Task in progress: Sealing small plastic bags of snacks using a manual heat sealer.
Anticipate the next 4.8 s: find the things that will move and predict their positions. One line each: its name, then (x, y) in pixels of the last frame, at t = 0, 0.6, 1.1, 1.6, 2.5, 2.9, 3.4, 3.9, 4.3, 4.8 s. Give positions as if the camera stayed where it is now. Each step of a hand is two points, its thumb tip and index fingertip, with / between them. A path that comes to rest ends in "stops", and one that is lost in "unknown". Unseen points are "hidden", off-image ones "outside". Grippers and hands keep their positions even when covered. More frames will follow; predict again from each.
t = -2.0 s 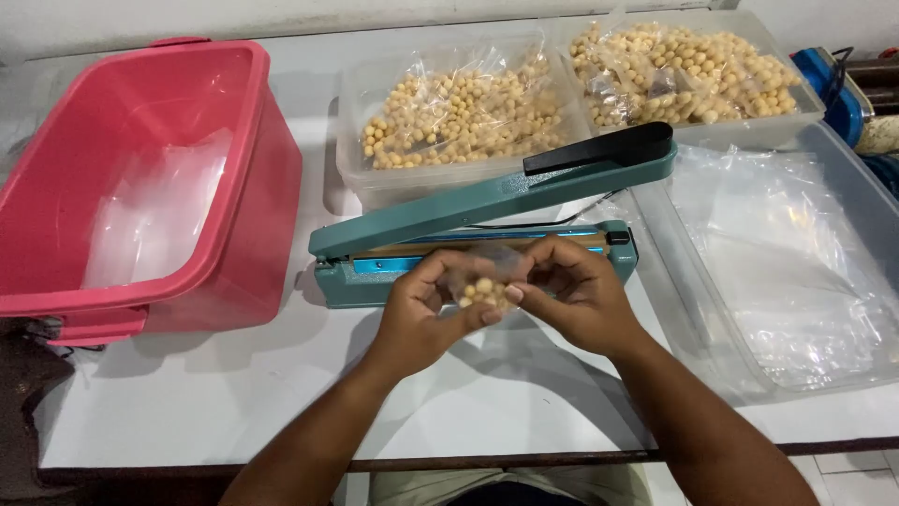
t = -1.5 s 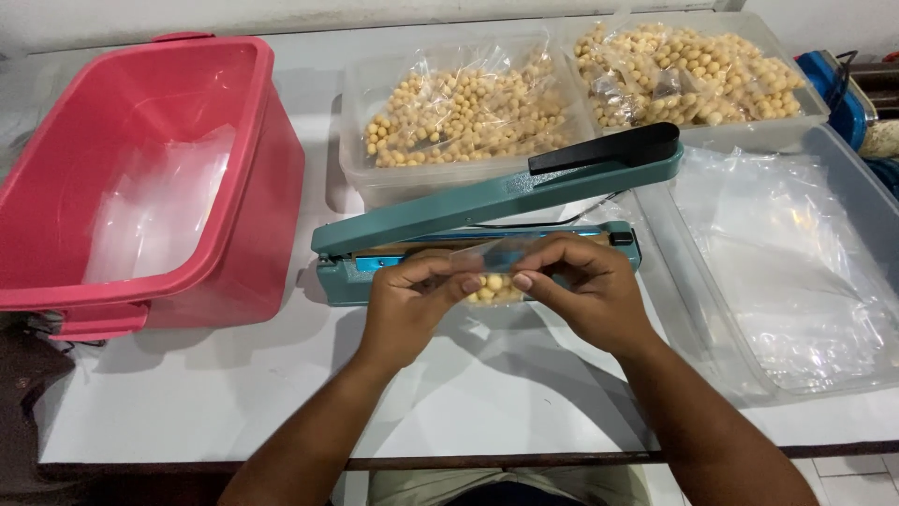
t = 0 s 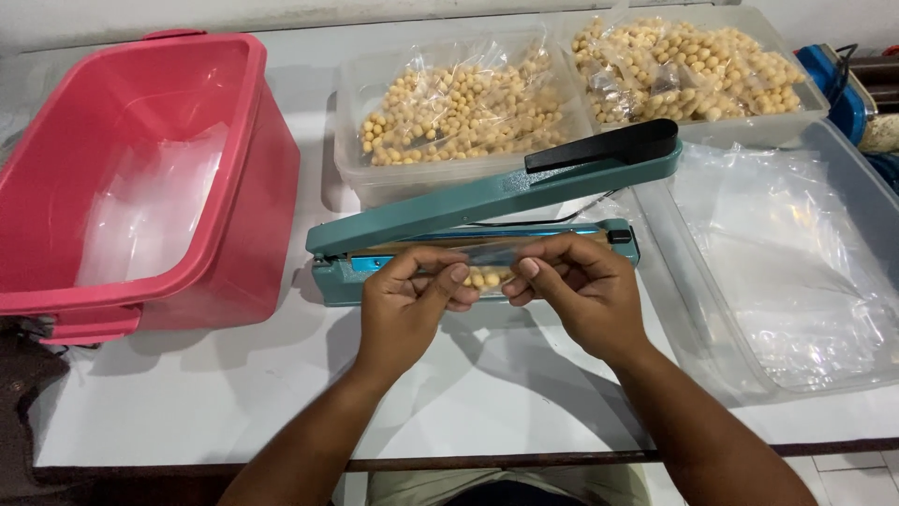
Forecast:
small clear bag of round snacks: (486, 275) (484, 281) (483, 285) (487, 301) (490, 302) (501, 299) (502, 295) (500, 279) (482, 272) (476, 270)
left hand: (460, 269)/(462, 259) (451, 265)/(455, 260) (447, 265)/(450, 261) (440, 276)/(449, 278) (451, 273)/(452, 281) (514, 348)/(501, 285) (515, 336)/(510, 292) (514, 316)/(506, 303) (496, 283)/(490, 300) (496, 282)/(484, 302)
right hand: (524, 267)/(515, 255) (527, 265)/(516, 253) (523, 268)/(517, 262) (530, 279)/(524, 275) (536, 262)/(530, 269) (551, 256)/(543, 263) (554, 243)/(545, 256) (599, 219)/(605, 210) (588, 226)/(593, 215) (508, 259)/(489, 247)

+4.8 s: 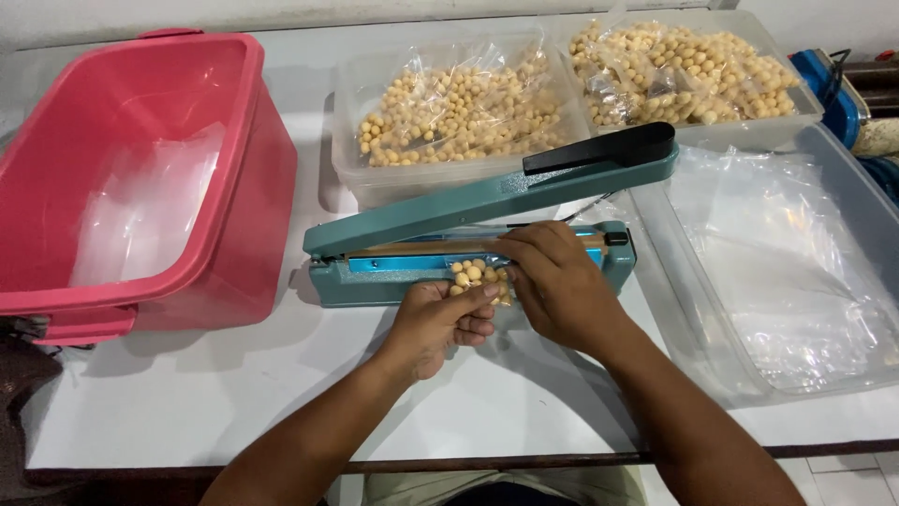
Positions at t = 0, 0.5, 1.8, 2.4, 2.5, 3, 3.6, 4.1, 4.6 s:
left hand: (497, 284)/(485, 304) (493, 283)/(483, 303) (477, 282)/(490, 305) (487, 297)/(494, 309) (487, 300)/(495, 309) (485, 291)/(497, 305) stops
right hand: (510, 261)/(490, 248) (496, 254)/(464, 236) (504, 238)/(466, 228) (494, 237)/(463, 231) (495, 238)/(462, 231) (504, 240)/(463, 228) (513, 250)/(468, 228) (542, 304)/(498, 268) (491, 268)/(476, 243)

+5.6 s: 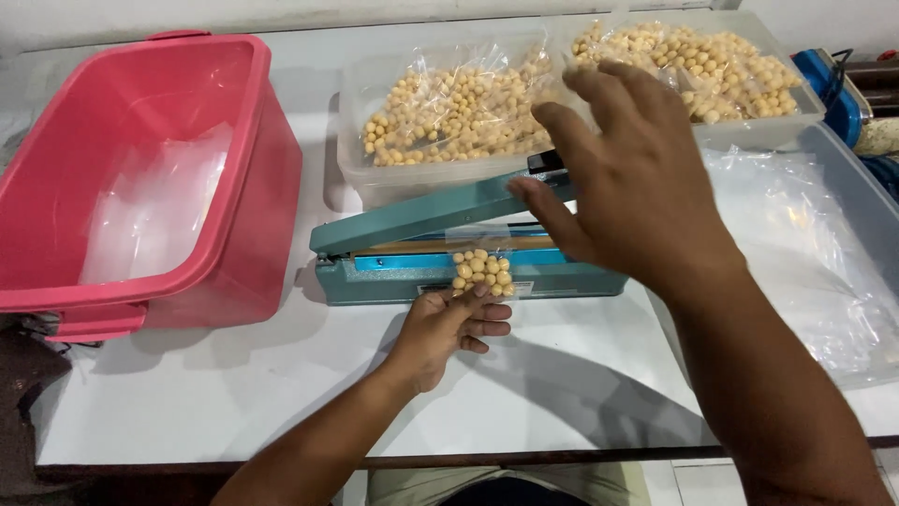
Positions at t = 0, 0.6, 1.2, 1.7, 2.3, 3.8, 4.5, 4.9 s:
teal heat sealer arm with black handle: (494, 197) (478, 222) (478, 231) stops
left hand: (486, 282)/(501, 299) (484, 281)/(503, 302) (485, 284)/(501, 297) (485, 283)/(501, 299) (486, 261)/(479, 213) (486, 228)/(479, 184) (486, 225)/(477, 183) (484, 234)/(490, 188)
right hand: (516, 185)/(542, 108) (518, 211)/(547, 170) (520, 222)/(547, 180) (520, 222)/(548, 182) (518, 228)/(546, 179) (508, 242)/(536, 169) stops

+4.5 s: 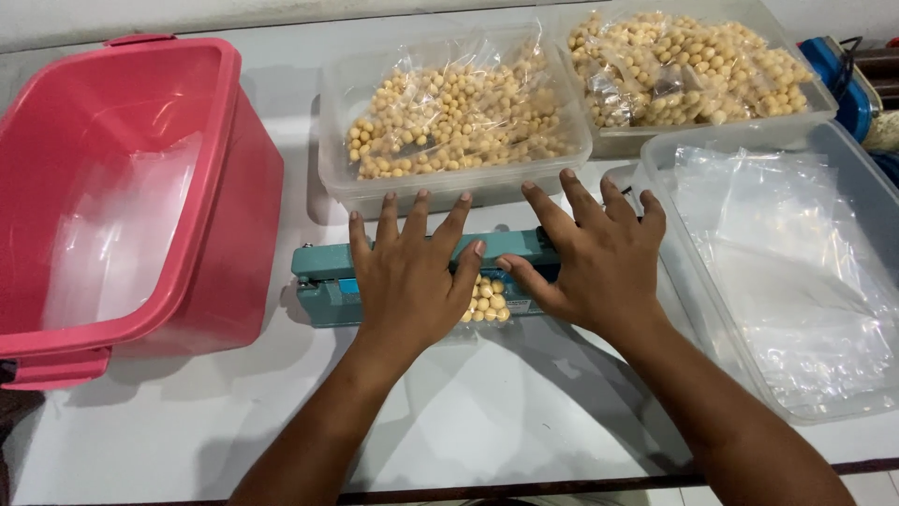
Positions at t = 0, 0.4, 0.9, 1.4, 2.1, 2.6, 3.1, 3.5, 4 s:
small clear bag of round snacks: (487, 299) (487, 299) (487, 299) (487, 299) (475, 288) (473, 282) (488, 293) (469, 300) (482, 306)
teal heat sealer arm with black handle: (468, 254) (469, 254) (470, 251) (473, 249) (473, 249) (474, 238) (478, 222) (490, 216) (490, 216)
left hand: (477, 244)/(466, 198) (475, 255)/(480, 205) (474, 248)/(479, 205) (512, 319)/(469, 282) (484, 290)/(493, 323) (486, 291)/(494, 315) (481, 304)/(487, 312) (433, 288)/(429, 278) (439, 284)/(440, 278)
right hand: (502, 259)/(529, 184) (503, 261)/(529, 186) (503, 259)/(528, 185) (503, 262)/(533, 185) (502, 259)/(538, 186) (497, 246)/(534, 161) (489, 218)/(521, 118) (610, 259)/(640, 222) (562, 331)/(551, 278)

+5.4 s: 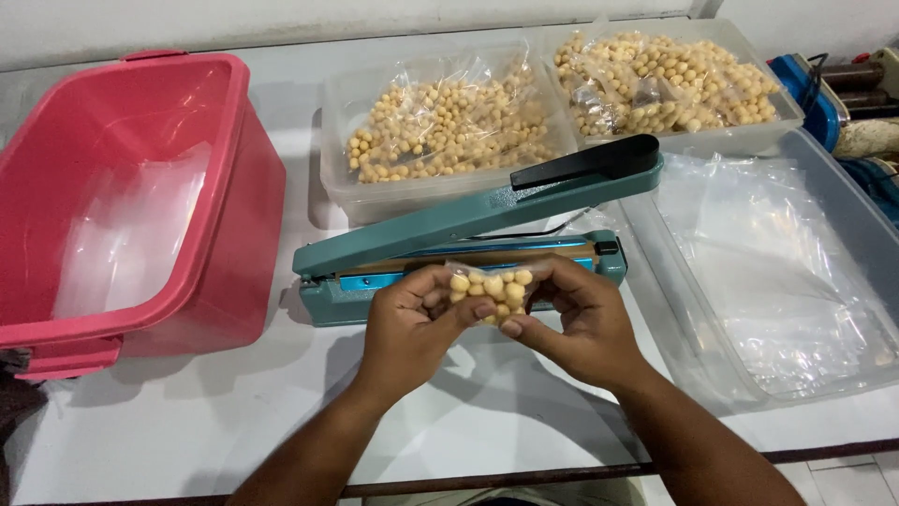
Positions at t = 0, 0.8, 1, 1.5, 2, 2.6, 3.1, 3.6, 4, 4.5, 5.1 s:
small clear bag of round snacks: (490, 291) (490, 295) (492, 297) (503, 309) (501, 299) (503, 311) (500, 296) (504, 308) (504, 309) (488, 339) (495, 358)
left hand: (491, 301)/(477, 283) (496, 297)/(483, 297) (489, 295)/(481, 302) (500, 315)/(487, 311) (497, 318)/(485, 303) (503, 327)/(483, 317) (494, 323)/(505, 314) (511, 336)/(484, 312) (499, 333)/(479, 305) (474, 312)/(480, 310) (469, 315)/(492, 350)
right hand: (501, 321)/(509, 289) (509, 312)/(522, 304) (513, 312)/(525, 303) (564, 269)/(562, 273) (524, 317)/(528, 271) (527, 311)/(532, 265) (511, 322)/(537, 317) (504, 337)/(543, 328) (497, 343)/(546, 332) (501, 383)/(511, 316) (515, 322)/(499, 335)

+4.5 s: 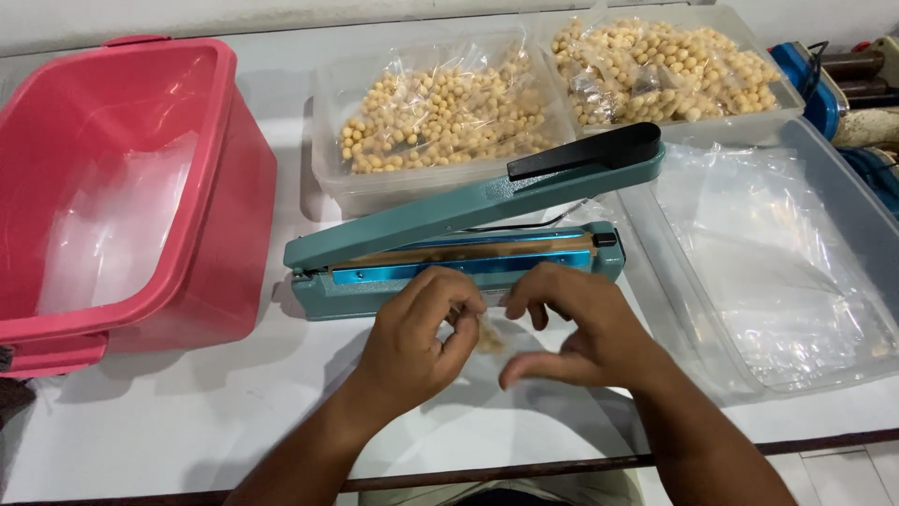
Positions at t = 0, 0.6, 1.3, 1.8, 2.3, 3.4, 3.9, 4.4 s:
small clear bag of round snacks: (486, 335) (493, 354) (487, 330) (489, 344) (483, 331) (495, 342) (492, 340) (484, 339)
left hand: (472, 307)/(478, 305) (467, 310)/(490, 345) (478, 325)/(478, 329) (479, 334)/(477, 333) (468, 327)/(464, 330) (476, 338)/(478, 331) (461, 326)/(481, 325) (451, 319)/(477, 323)
right hand: (500, 379)/(510, 311) (514, 316)/(498, 330) (507, 341)/(495, 334) (510, 330)/(500, 329) (511, 325)/(500, 329) (502, 329)/(492, 329) stops

